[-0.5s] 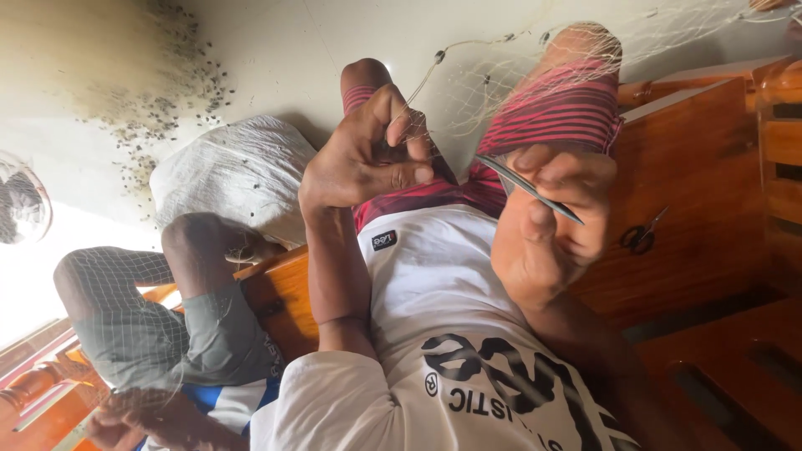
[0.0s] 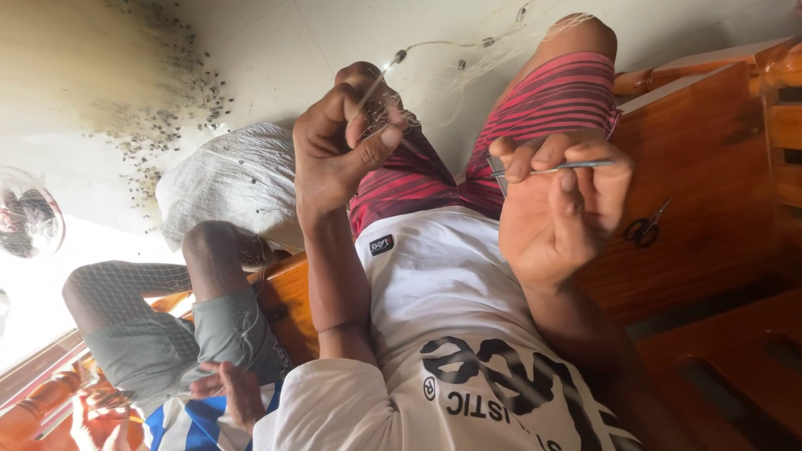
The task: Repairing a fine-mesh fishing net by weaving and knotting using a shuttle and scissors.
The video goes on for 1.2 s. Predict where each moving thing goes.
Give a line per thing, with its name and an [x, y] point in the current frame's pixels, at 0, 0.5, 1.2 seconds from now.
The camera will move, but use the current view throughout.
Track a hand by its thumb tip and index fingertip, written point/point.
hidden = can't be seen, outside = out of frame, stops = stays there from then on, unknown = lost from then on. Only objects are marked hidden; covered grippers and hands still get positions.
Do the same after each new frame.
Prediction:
gray netting shuttle: [554, 167] [466, 167] [456, 159]
left hand: [398, 130]/[352, 152] [410, 149]/[356, 147] [400, 160]/[343, 149]
right hand: [562, 180]/[572, 161] [429, 159]/[429, 157] [418, 160]/[420, 169]

